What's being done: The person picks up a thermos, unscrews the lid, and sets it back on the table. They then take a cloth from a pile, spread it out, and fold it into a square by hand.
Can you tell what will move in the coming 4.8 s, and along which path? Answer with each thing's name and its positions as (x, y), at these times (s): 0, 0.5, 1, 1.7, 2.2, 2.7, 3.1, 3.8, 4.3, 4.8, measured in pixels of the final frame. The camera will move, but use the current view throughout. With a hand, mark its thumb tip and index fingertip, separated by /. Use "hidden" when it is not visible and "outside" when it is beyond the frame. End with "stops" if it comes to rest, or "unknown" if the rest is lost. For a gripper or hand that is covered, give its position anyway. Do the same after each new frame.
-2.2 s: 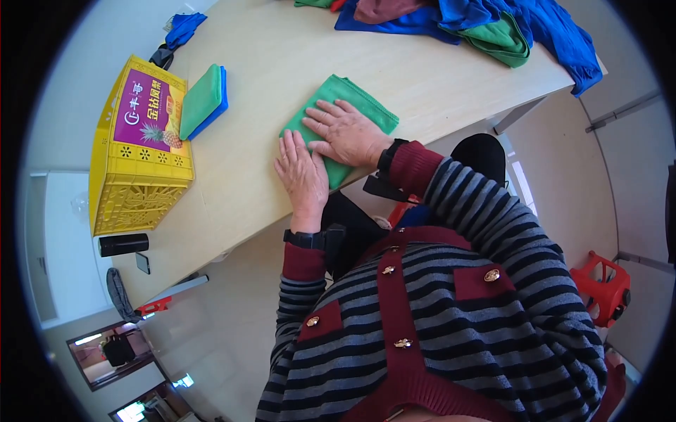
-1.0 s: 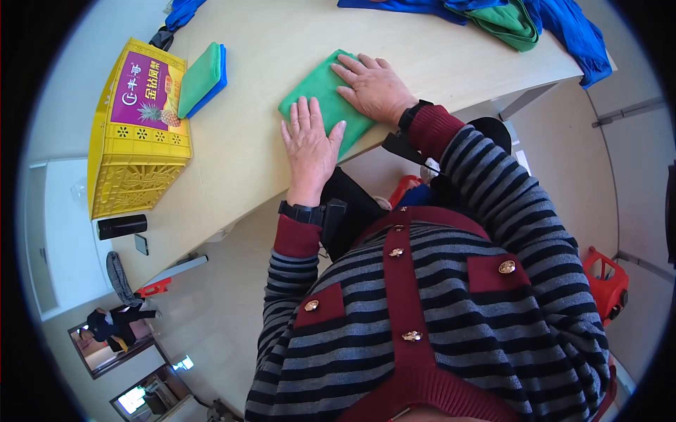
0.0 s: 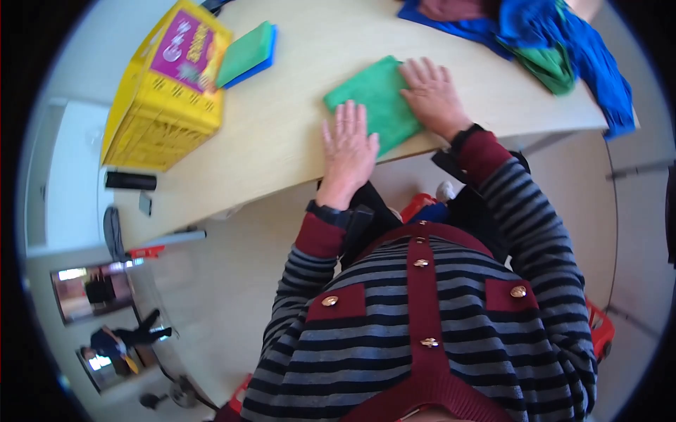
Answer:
folded green cloth: (381, 105) (381, 105) (381, 105) (381, 106) (390, 110) (396, 109) (396, 109) (396, 109) (390, 101) (391, 101)
left hand: (372, 135)/(357, 106) (372, 136)/(355, 107) (365, 137)/(347, 111) (356, 110)/(343, 88) (368, 139)/(349, 125) (397, 106)/(381, 82) (390, 101)/(370, 77) (395, 131)/(383, 102) (340, 117)/(346, 99) (359, 122)/(342, 99)
right hand: (401, 93)/(399, 67) (359, 109)/(353, 85) (407, 86)/(408, 63) (383, 100)/(382, 74) (388, 110)/(391, 89) (388, 110)/(392, 81) (388, 105)/(397, 74) (402, 101)/(414, 73) (398, 143)/(411, 108) (341, 128)/(341, 96)

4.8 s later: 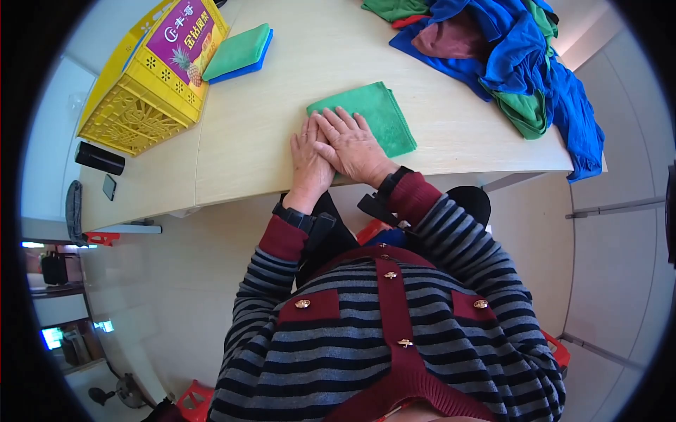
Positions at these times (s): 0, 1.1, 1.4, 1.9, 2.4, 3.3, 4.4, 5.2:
folded green cloth: (361, 127) (361, 127) (361, 127) (361, 127) (361, 127) (361, 127) (361, 127) (327, 176)
left hand: (335, 142)/(323, 117) (328, 145)/(313, 122) (335, 142)/(320, 119) (333, 141)/(321, 119) (365, 123)/(351, 99) (380, 149)/(372, 117) (378, 152)/(370, 120) (298, 199)/(308, 189)
right hand: (318, 145)/(323, 114) (369, 119)/(373, 93) (322, 137)/(323, 110) (357, 123)/(362, 97) (366, 120)/(370, 96) unknown

